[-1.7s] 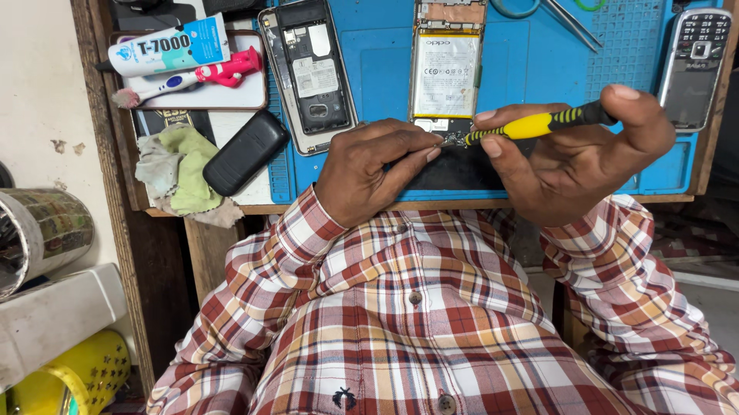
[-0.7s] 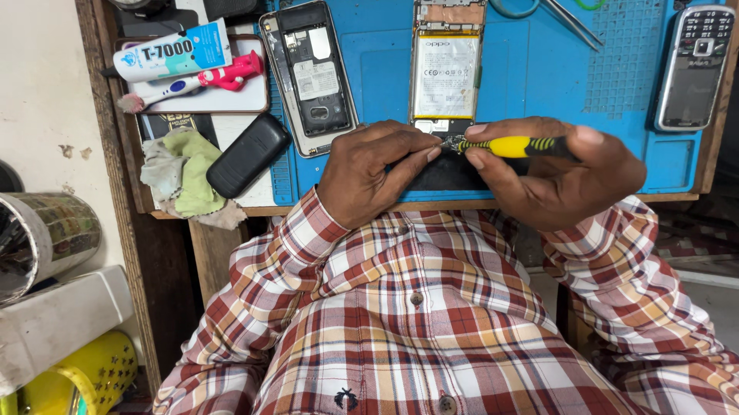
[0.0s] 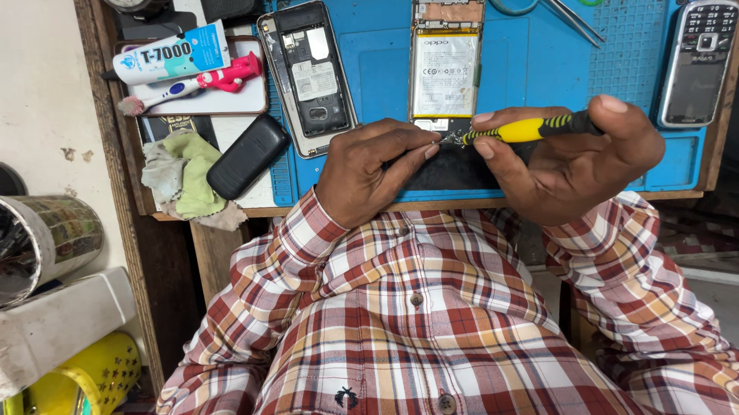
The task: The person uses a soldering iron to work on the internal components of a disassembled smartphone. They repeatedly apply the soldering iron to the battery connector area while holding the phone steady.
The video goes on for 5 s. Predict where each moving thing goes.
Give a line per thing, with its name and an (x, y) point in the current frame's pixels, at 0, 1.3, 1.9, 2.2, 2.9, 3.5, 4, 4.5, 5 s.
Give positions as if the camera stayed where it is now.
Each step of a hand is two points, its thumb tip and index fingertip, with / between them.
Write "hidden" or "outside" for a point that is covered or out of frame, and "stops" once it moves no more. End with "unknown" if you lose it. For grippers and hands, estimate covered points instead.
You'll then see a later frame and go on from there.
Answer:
yellow and black screwdriver: (523, 130) (527, 123) (510, 105) (501, 109) (507, 108) (496, 119) (487, 116) (478, 112) (487, 108)
left hand: (430, 153)/(435, 137) (434, 159)/(433, 133) (418, 138)/(418, 114) (417, 138)/(419, 116) (421, 140)/(419, 120) (425, 145)/(420, 123) (426, 148)/(420, 129) (515, 248)/(522, 221) (537, 205)/(543, 167)
right hand: (484, 141)/(588, 107) (483, 134)/(600, 99) (480, 113)/(563, 67) (472, 113)/(545, 71) (473, 118)/(551, 75) (468, 125)/(538, 86) (463, 134)/(518, 88) (457, 131)/(495, 74) (473, 107)/(505, 60)

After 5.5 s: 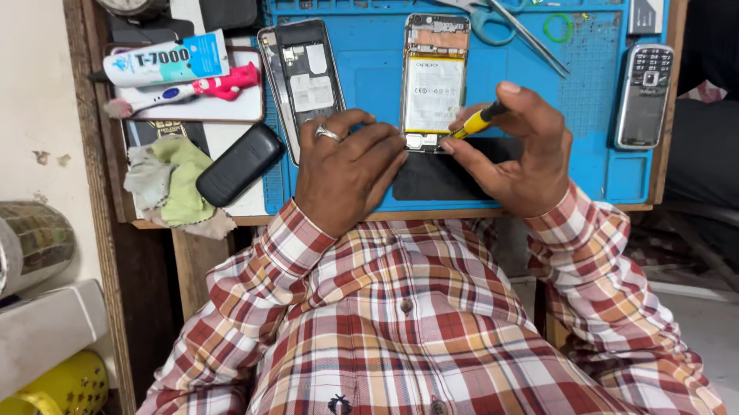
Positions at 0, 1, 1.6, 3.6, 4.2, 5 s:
yellow and black screwdriver: (476, 122) (463, 113) (463, 122) hidden (447, 118) (476, 105)
left hand: (401, 158)/(400, 140) (398, 144)/(398, 129) (396, 142)/(396, 128) unknown
right hand: (446, 141)/(499, 85) (442, 138)/(477, 83) (431, 132)/(479, 85) (439, 115)/(447, 90) (425, 121)/(463, 83) (457, 137)/(504, 83)

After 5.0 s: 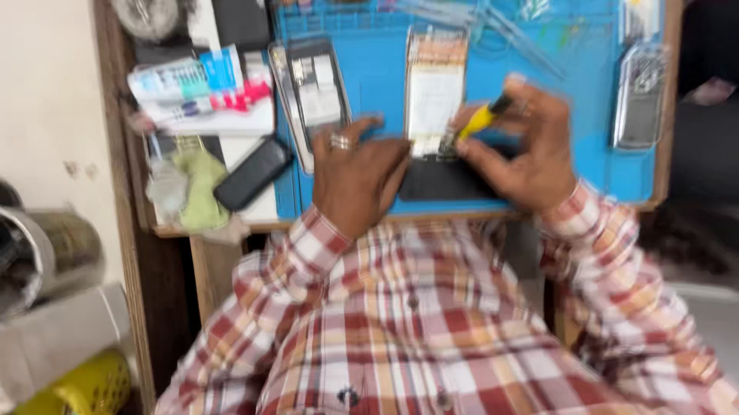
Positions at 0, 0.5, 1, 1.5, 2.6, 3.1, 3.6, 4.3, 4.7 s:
yellow and black screwdriver: (478, 120) (494, 114) (546, 90) (542, 100) (552, 92) (571, 108) (565, 112) (549, 142) (543, 141)
left hand: (404, 163)/(406, 145) (407, 160)/(408, 141) (458, 166)/(454, 130) (448, 168)/(450, 145) (440, 152)/(445, 141) (440, 160)/(449, 149) (441, 160)/(449, 151) (440, 157)/(445, 149) (436, 154)/(444, 144)
right hand: (462, 150)/(504, 99) (467, 132)/(542, 77) (519, 103)/(602, 31) (513, 118)/(571, 38) (519, 106)/(586, 54) (530, 124)/(638, 62) (520, 125)/(628, 73) (505, 143)/(596, 109) (498, 148)/(625, 129)

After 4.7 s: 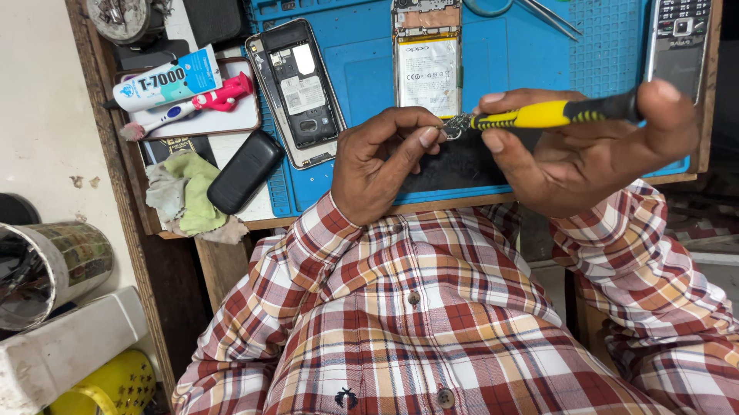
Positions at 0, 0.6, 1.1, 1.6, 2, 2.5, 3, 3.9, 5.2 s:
yellow and black screwdriver: (543, 114) (558, 96) (555, 95) (540, 111) (551, 95) (487, 91) (474, 101) (469, 105) (444, 119)
left hand: (430, 136)/(439, 124) (431, 136)/(440, 123) (432, 138)/(439, 125) (434, 137)/(437, 125) (430, 133)/(436, 117) (395, 161)/(391, 143) (401, 161)/(396, 140) stops
right hand: (497, 124)/(633, 94) (506, 108)/(639, 60) (505, 109)/(640, 62) (491, 121)/(629, 91) (501, 113)/(646, 71) (465, 114)/(530, 53) (454, 120)/(512, 65) (453, 121)/(505, 71) (432, 135)/(470, 78)

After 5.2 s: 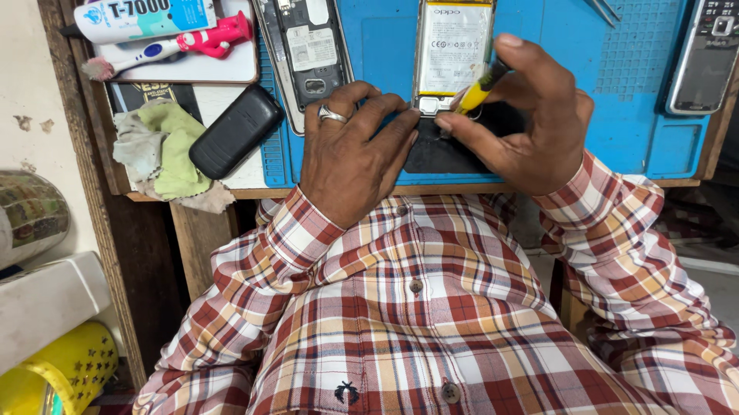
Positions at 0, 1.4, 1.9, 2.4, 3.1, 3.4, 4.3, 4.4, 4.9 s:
yellow and black screwdriver: (475, 96) (538, 60) (551, 58) (567, 94) (587, 96) (580, 99) (550, 134) (553, 131) (568, 124)
left hand: (412, 138)/(413, 114) (445, 125)/(452, 109) (436, 116)/(436, 110) (410, 93)/(423, 113) (424, 109)/(439, 130) (426, 112)/(440, 132) (416, 107)/(435, 123) stops
right hand: (452, 113)/(520, 50) (493, 87)/outside (504, 86)/outside (516, 108)/(651, 42) (523, 98)/(715, 52) (517, 109)/(699, 58) (494, 127)/(655, 131) (495, 126)/(654, 127) (513, 115)/(695, 112)

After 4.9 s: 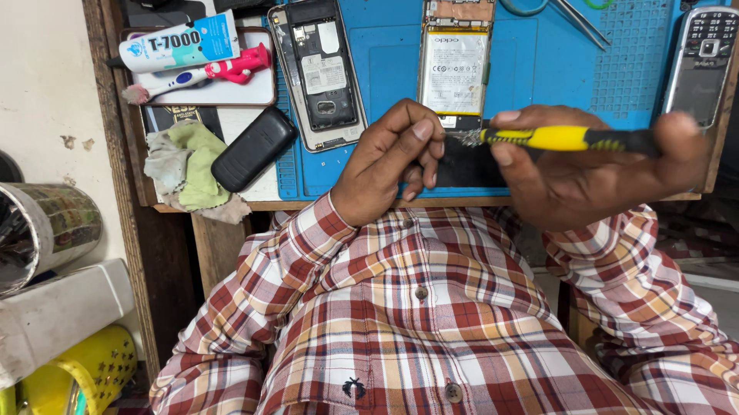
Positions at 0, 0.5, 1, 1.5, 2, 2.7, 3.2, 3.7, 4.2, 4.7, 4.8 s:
yellow and black screwdriver: (558, 138) (507, 108) (498, 107) (503, 99) (516, 66) (514, 85) (517, 96) (505, 123) (507, 98) (497, 104) (496, 104)
left hand: (421, 124)/(437, 138) (417, 138)/(417, 119) (418, 141)/(418, 118) (417, 139)/(419, 121) (418, 142)/(420, 121) (434, 149)/(429, 131) (431, 149)/(428, 137) (430, 149)/(429, 136) (423, 151)/(419, 126) (422, 152)/(420, 117) (422, 152)/(420, 117)
right hand: (509, 131)/(666, 126) (481, 128)/(560, 77) (474, 120)/(547, 67) (479, 113)/(553, 48) (490, 96)/(567, 25) (485, 113)/(569, 38) (488, 121)/(583, 48) (477, 132)/(565, 84) (480, 110)/(558, 53) (471, 116)/(541, 64) (470, 116)/(539, 66)

